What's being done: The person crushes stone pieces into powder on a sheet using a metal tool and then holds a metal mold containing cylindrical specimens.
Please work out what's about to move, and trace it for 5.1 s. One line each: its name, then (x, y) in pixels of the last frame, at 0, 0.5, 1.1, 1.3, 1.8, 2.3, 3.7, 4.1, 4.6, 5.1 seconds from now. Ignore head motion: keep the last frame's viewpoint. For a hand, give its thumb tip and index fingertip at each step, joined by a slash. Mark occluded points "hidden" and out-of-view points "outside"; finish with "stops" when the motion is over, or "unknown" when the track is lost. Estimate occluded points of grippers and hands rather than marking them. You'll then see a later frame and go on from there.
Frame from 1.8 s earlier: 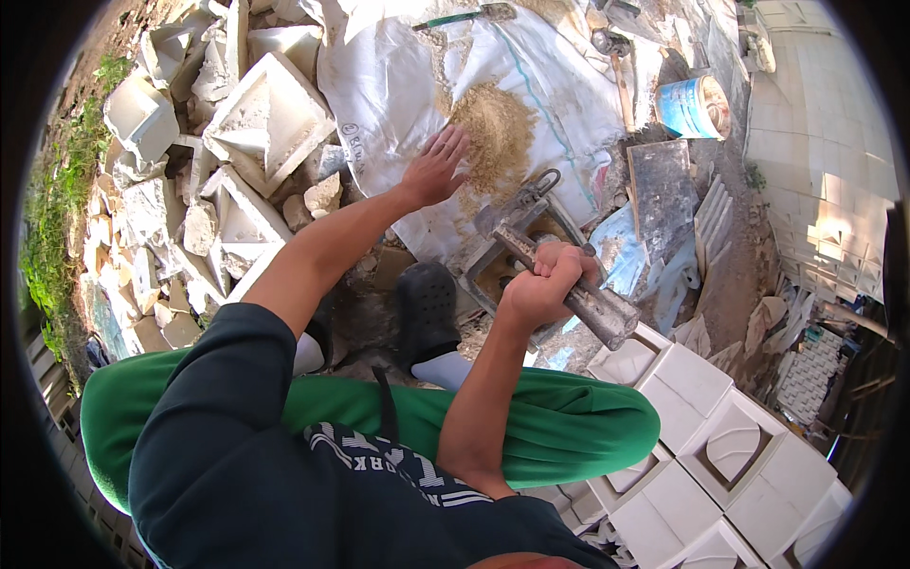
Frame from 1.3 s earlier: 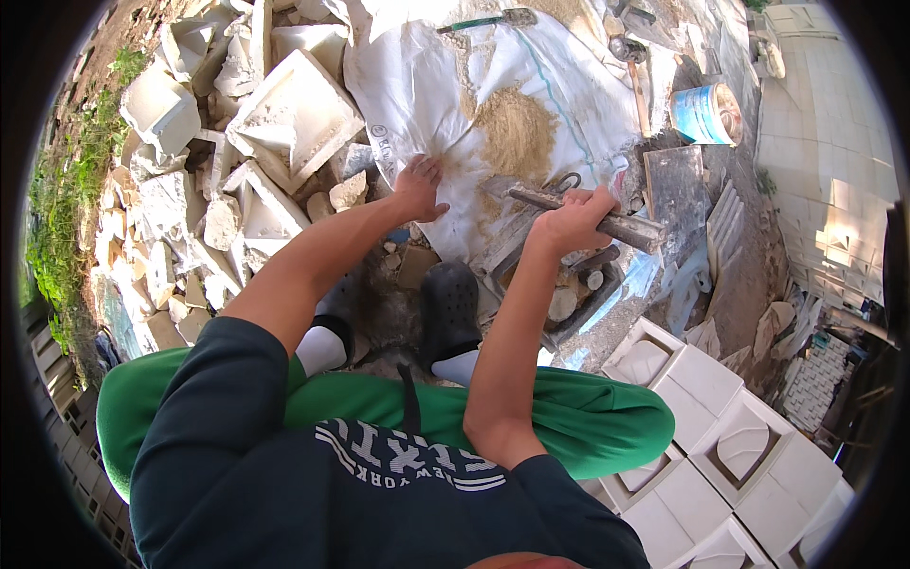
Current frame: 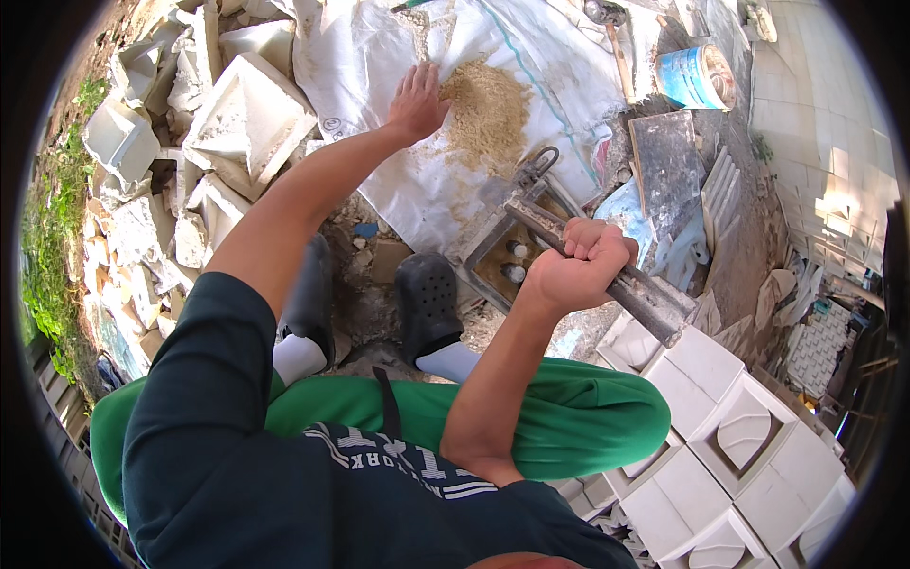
heavy metal pounding tool: (597, 265) (585, 259) (573, 251) (573, 257) (556, 231) (439, 123) (567, 239) (549, 233) (549, 225) (532, 135)
white woven sack sheet: (458, 111) (458, 111) (458, 111) (458, 111) (447, 105) (399, 101) (452, 118) (457, 119) (450, 111) (450, 111)
left hand: (453, 103)/(450, 69) (478, 112)/(477, 85) (452, 75)/(454, 76) (450, 93)/(456, 93) (395, 172)/(401, 149) (392, 188)/(386, 141) (395, 193)/(413, 186) (363, 197)/(374, 186) (390, 173)/(398, 130) (382, 188)/(360, 128)
right hand: (611, 228)/(600, 254) (604, 228)/(593, 256) (582, 220)/(576, 246) (576, 223)/(572, 245) (566, 190)/(562, 225) (418, 99)/(425, 121) (563, 202)/(559, 217) (545, 197)/(540, 230) (540, 193)/(539, 223) (521, 108)/(524, 133)

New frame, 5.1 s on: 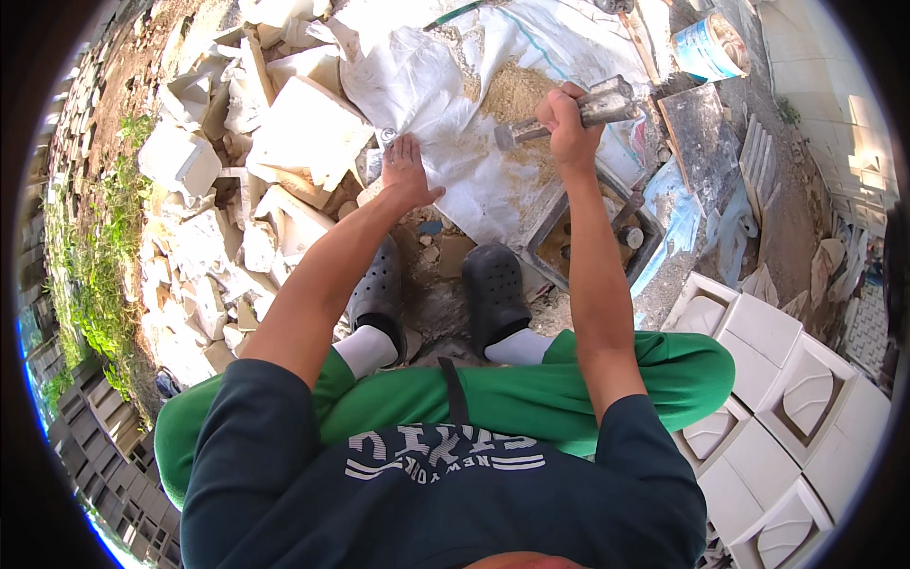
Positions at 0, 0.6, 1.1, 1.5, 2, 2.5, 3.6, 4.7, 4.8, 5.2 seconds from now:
heavy metal pounding tool: (569, 115) (581, 148) (588, 176) (595, 167) (596, 176) (565, 110) (577, 98) (560, 91) (581, 82) (555, 93)
beige stone chunk: (370, 193) (370, 193) (377, 197) (429, 174) (449, 157) stops
left hand: (441, 190)/(413, 137) (456, 206)/(448, 189) (387, 210)/(363, 187) (438, 188)/(416, 161) (447, 200)/(427, 158) (446, 201)/(416, 158) (445, 202)/(415, 161) (432, 214)/(417, 166) (427, 209)/(415, 161) (426, 218)/(421, 170)
right hand: (554, 94)/(562, 115) (569, 124)/(577, 145) (586, 145)/(590, 146) (582, 143)/(583, 146) (594, 141)/(598, 152) (554, 69)/(562, 105) (564, 50)/(586, 91) (541, 51)/(552, 84) (568, 35)/(586, 74) (531, 61)/(545, 94)

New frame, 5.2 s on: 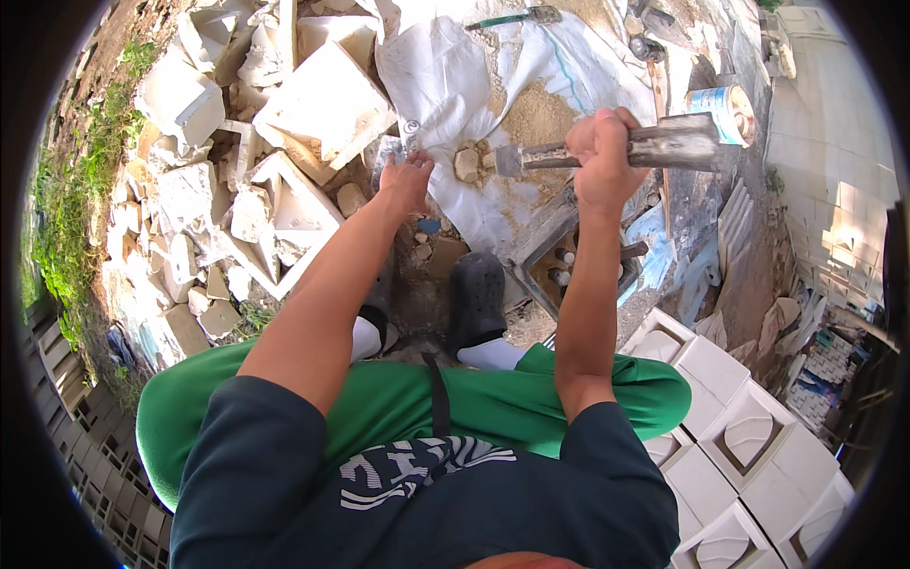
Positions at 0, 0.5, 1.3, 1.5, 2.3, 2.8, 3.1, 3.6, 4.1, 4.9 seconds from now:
heavy metal pounding tool: (611, 149) (616, 157) (595, 163) (581, 160) (620, 151) (627, 134) (579, 132) (578, 128) (578, 147) (596, 146)
right hand: (599, 113)/(602, 147) (617, 122)/(618, 150) (593, 134)/(592, 159) (577, 130)/(581, 156) (613, 110)/(609, 139) (624, 90)/(622, 117) (571, 97)/(573, 119) (566, 94)/(565, 110) (580, 119)/(583, 143) (591, 110)/(586, 135)

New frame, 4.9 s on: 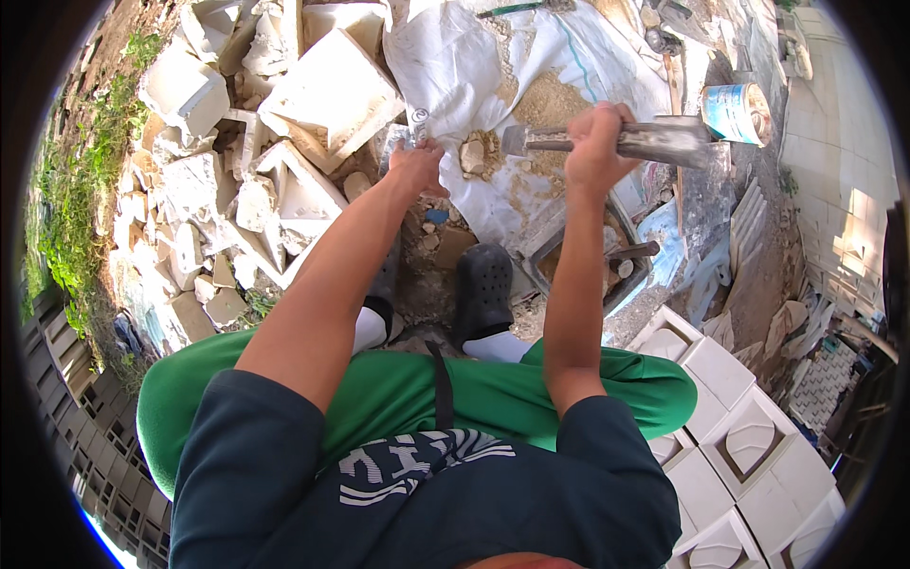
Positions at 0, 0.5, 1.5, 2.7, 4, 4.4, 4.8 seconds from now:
heavy metal pounding tool: (606, 141) (604, 135) (576, 145) (583, 102) (574, 122) (569, 142) (578, 175)
right hand: (602, 103)/(596, 129) (596, 98)/(591, 119) (565, 115)/(570, 140) (543, 88)/(554, 113) (561, 97)/(566, 120) (569, 110)/(573, 132) (582, 149)/(583, 173)

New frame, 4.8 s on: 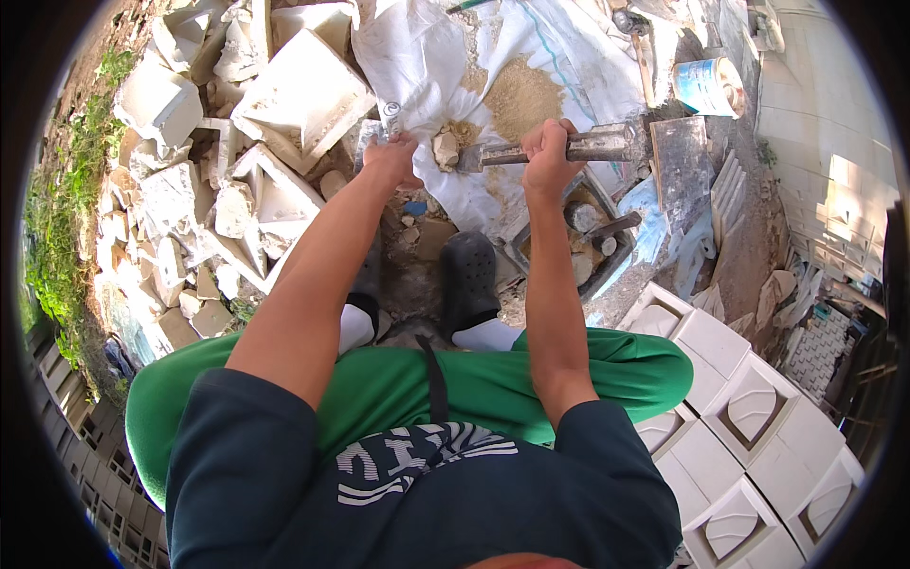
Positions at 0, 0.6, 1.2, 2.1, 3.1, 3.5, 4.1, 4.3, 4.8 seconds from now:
heavy metal pounding tool: (552, 151) (565, 179) (577, 182) (553, 177) (568, 109) (536, 106) (587, 116) (526, 106) (554, 116)
right hand: (554, 124)/(556, 148) (573, 151)/(570, 170) (574, 163)/(573, 174) (551, 150)/(552, 165) (548, 74)/(558, 104) (527, 80)/(536, 101) (560, 86)/(568, 113) (493, 97)/(498, 113) (529, 95)/(532, 117)

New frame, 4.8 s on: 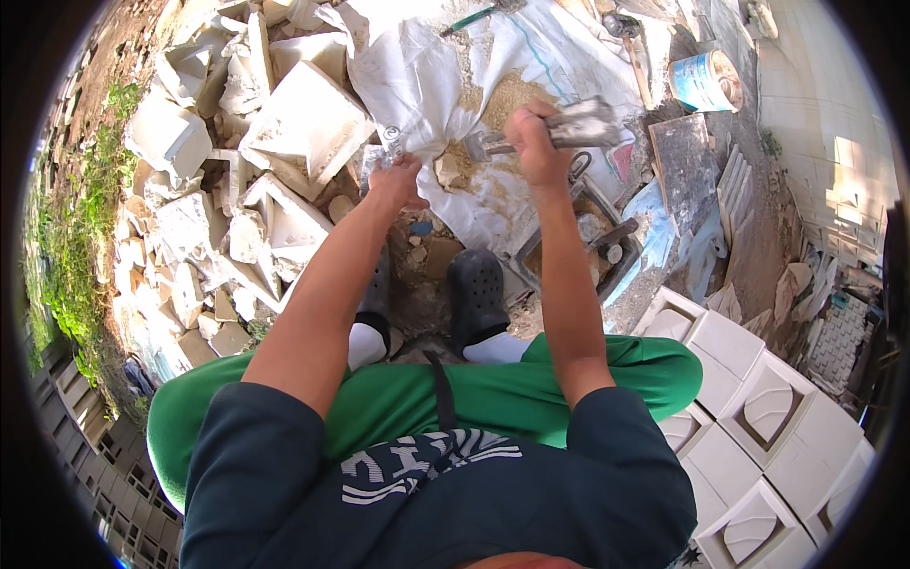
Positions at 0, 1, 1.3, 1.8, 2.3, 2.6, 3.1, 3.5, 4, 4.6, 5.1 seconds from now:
heavy metal pounding tool: (543, 132) (562, 154) (532, 167) (540, 175) (544, 218) (549, 243) (569, 261) (573, 259) (566, 252) (555, 227) (564, 177)
left hand: (425, 207)/(419, 162) (413, 173)/(402, 180) (413, 179)/(401, 185) (411, 180)/(400, 185) (433, 175)/(458, 154) (437, 167)/(449, 158) (436, 178)/(442, 156) (437, 182)/(440, 163) (457, 179)/(454, 184) (446, 167)/(446, 143) (418, 177)/(417, 156)
right hand: (517, 115)/(522, 135) (562, 103)/(564, 133) (549, 130)/(544, 150) (546, 136)/(542, 154) (568, 201)/(556, 218) (608, 246)/(587, 264) (607, 247)/(592, 272) (609, 241)/(593, 264) (596, 233)/(582, 257) (583, 199)/(577, 227) (577, 144)/(579, 185)

